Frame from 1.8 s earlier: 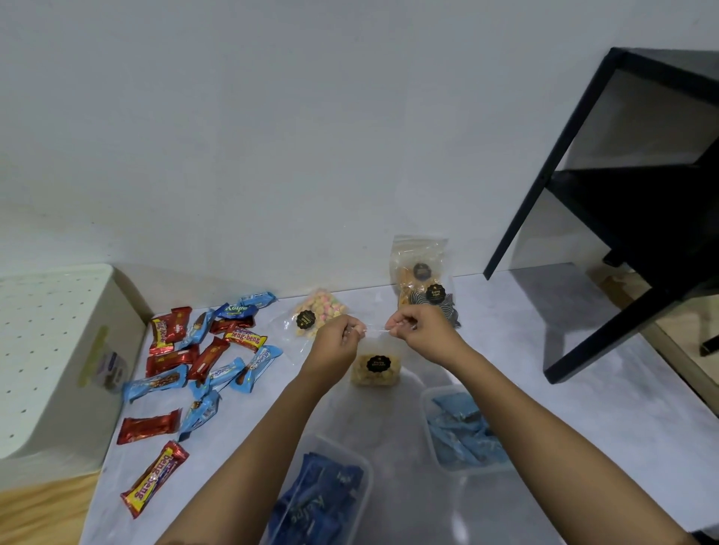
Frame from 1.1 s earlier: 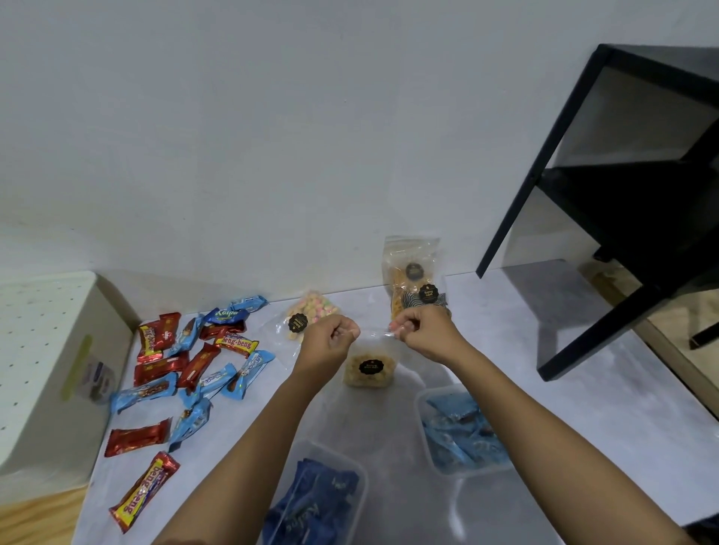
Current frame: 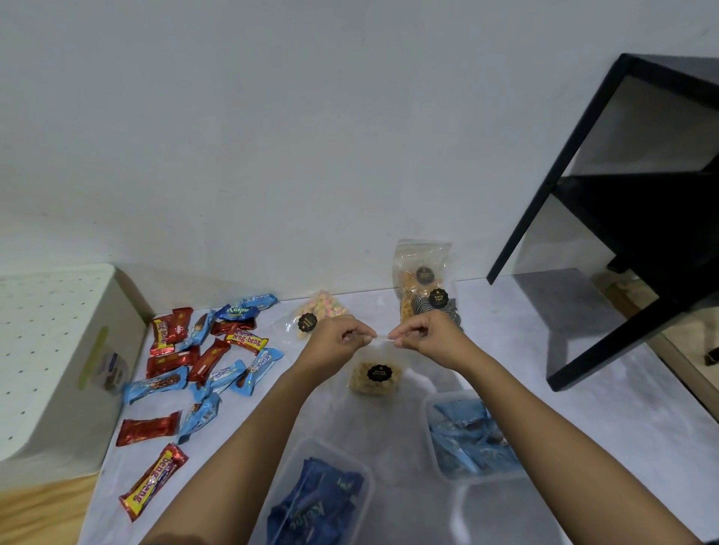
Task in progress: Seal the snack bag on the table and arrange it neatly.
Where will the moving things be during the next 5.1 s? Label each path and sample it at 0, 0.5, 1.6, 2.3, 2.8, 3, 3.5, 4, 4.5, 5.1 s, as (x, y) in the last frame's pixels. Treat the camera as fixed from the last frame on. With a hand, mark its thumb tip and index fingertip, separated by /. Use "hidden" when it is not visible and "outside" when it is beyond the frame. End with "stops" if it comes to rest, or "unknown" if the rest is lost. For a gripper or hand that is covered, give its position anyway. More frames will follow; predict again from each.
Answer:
clear bag of yellow snacks: (377, 372) (384, 373) (376, 366) (371, 351) (372, 286) stops
clear bag of pink and yellow snacks: (312, 318) (312, 318) (312, 318) (312, 318) (312, 318) (312, 318) (305, 324) (310, 331) (324, 338) (348, 358)
left hand: (370, 336)/(376, 334) (380, 333)/(370, 354) (367, 337)/(371, 339) (354, 308)/(342, 293) (350, 255)/(351, 253) (348, 256)/(347, 253) (310, 351)/(275, 348) (306, 359)/(289, 356) (284, 330)/(285, 327) (330, 333)/(331, 325)
right hand: (393, 344)/(389, 339) (399, 339)/(394, 336) (403, 349)/(400, 354) (400, 303)/(394, 304) (395, 252)/(390, 252) (394, 251)/(390, 248) (309, 327)/(291, 300) (304, 347)/(291, 317) (311, 319)/(320, 310) (383, 332)/(379, 332)

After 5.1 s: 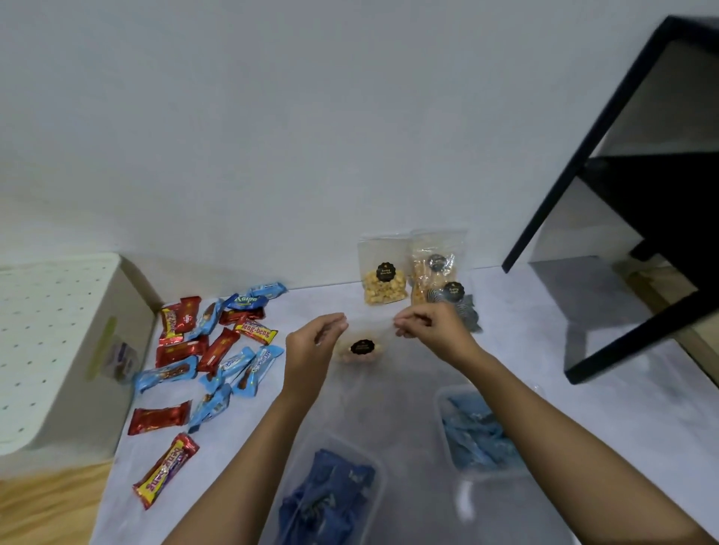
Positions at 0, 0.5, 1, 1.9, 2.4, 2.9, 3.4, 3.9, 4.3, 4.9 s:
left hand: (343, 322)/(344, 314) (341, 322)/(348, 323) (344, 322)/(355, 329) (347, 322)/(357, 326) (346, 312)/(347, 316) (351, 317)/(353, 319) (347, 317)/(353, 319) (341, 311)/(345, 312) (354, 307)/(347, 329) (365, 323)/(370, 326)
right hand: (399, 322)/(395, 322) (396, 324)/(393, 327) (396, 322)/(396, 329) (363, 321)/(363, 323) (377, 316)/(372, 313) (368, 317)/(367, 318) (361, 314)/(362, 318) (394, 326)/(392, 322) (396, 312)/(389, 315) (379, 320)/(383, 331)

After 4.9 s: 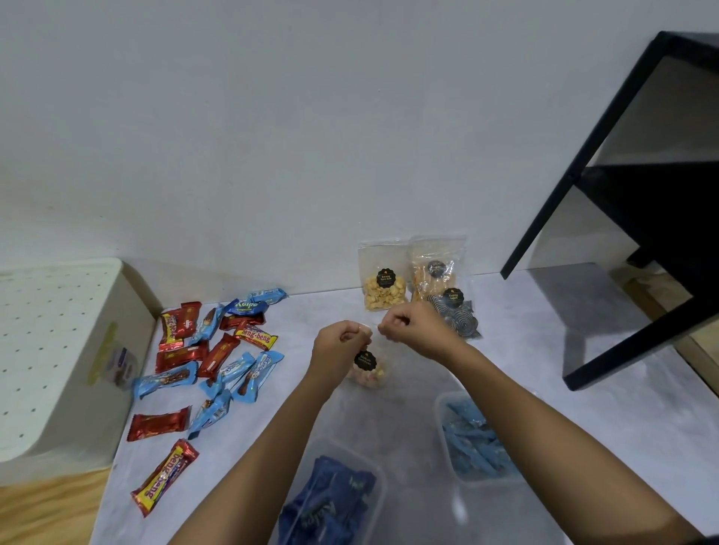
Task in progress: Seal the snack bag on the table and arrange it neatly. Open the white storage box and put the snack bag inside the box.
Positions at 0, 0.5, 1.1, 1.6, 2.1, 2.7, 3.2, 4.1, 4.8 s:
clear bag of pink and yellow snacks: (366, 364) (362, 361) (366, 349) (388, 309) (390, 300) (388, 305) stops
white perforated box lid: (35, 345) (35, 345) (35, 345) (35, 345) (35, 345) (35, 345) (20, 327) (73, 334) outside
left hand: (365, 329)/(370, 332) (360, 327)/(365, 330) (372, 314)/(355, 297) (370, 269)/(370, 268) (349, 276)/(326, 257) outside outside outside outside
right hand: (379, 326)/(383, 336) (383, 327)/(388, 335) (398, 330)/(396, 322) (414, 264)/(412, 259) (412, 264)/(406, 250) (81, 462)/(98, 400) outside outside/(50, 369) outside

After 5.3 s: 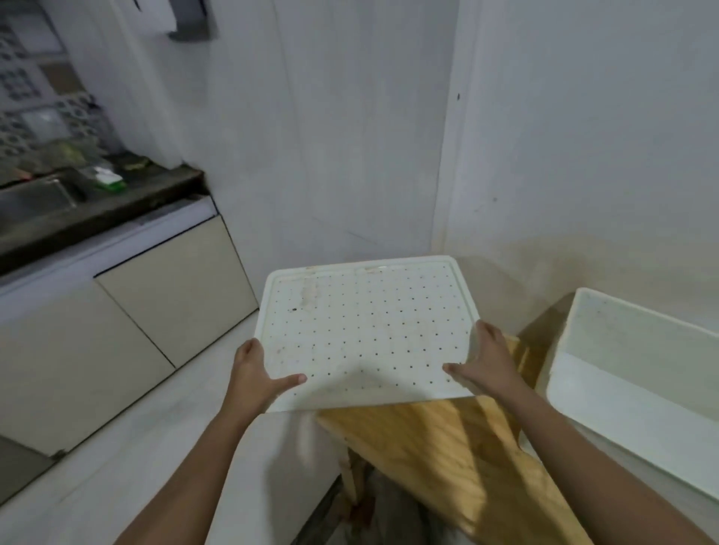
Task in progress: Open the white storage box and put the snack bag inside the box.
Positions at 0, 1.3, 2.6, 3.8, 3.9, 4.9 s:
white perforated box lid: (366, 330) (413, 373) hidden hidden hidden hidden
left hand: (308, 375)/(259, 338) (352, 384)/(329, 349) outside outside outside outside
right hand: (442, 363)/(478, 322) (472, 409)/(491, 396) unknown

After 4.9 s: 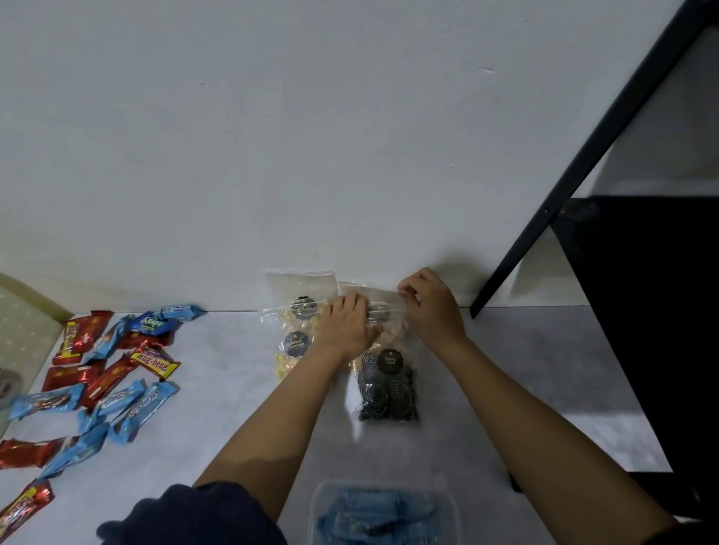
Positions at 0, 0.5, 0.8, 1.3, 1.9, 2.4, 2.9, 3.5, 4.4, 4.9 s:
clear bag of orange snacks: (380, 318) (383, 322) (386, 324) (210, 313) outside outside outside outside outside outside
clear bag of dark striped snacks: (388, 376) (390, 386) (379, 377) (39, 400) outside outside outside outside outside outside
left hand: (382, 322)/(366, 302) (374, 316)/(375, 315) (375, 315)/(379, 315) (84, 270)/(98, 262) outside outside outside outside (199, 319)/(204, 297) (269, 315)/(267, 305)
right hand: (404, 292)/(400, 296) (418, 289)/(409, 294) (416, 280)/(407, 282) (205, 222)/(190, 222) outside outside outside outside (274, 298)/(276, 277) (316, 291)/(312, 287)

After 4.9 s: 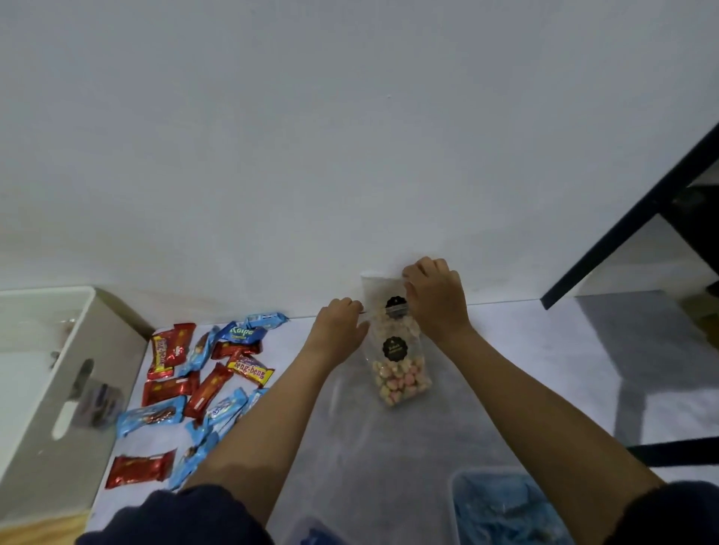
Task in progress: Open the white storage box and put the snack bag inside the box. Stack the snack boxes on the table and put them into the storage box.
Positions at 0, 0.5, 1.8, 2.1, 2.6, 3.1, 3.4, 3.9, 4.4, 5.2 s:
clear bag of yellow snacks: (393, 307) (394, 316) outside (12, 402) (34, 407) hidden hidden hidden hidden hidden
clear bag of pink and yellow snacks: (397, 360) (390, 365) outside outside (12, 449) (21, 448) stops
clear tub of dark blue packets: (317, 536) (317, 536) (317, 536) (317, 536) (317, 536) (317, 536) (317, 536) outside (323, 509) (336, 490)
clear tub of light blue packets: (508, 510) (508, 510) (508, 510) (508, 510) (508, 510) (508, 510) (508, 510) (511, 519) (447, 508) (414, 463)
left hand: (368, 316)/(359, 308) (356, 321)/(361, 326) outside outside outside outside (139, 457)/(153, 432) outside/(280, 537) outside/(249, 508) (270, 544)/(270, 488)
right hand: (415, 290)/(411, 287) (416, 289)/(409, 292) outside (7, 374)/(12, 367) (38, 369)/(32, 365) (60, 365)/(68, 355) (247, 430)/(254, 414) (476, 542)/(515, 512) outside/(494, 509) (445, 541)/(462, 474)

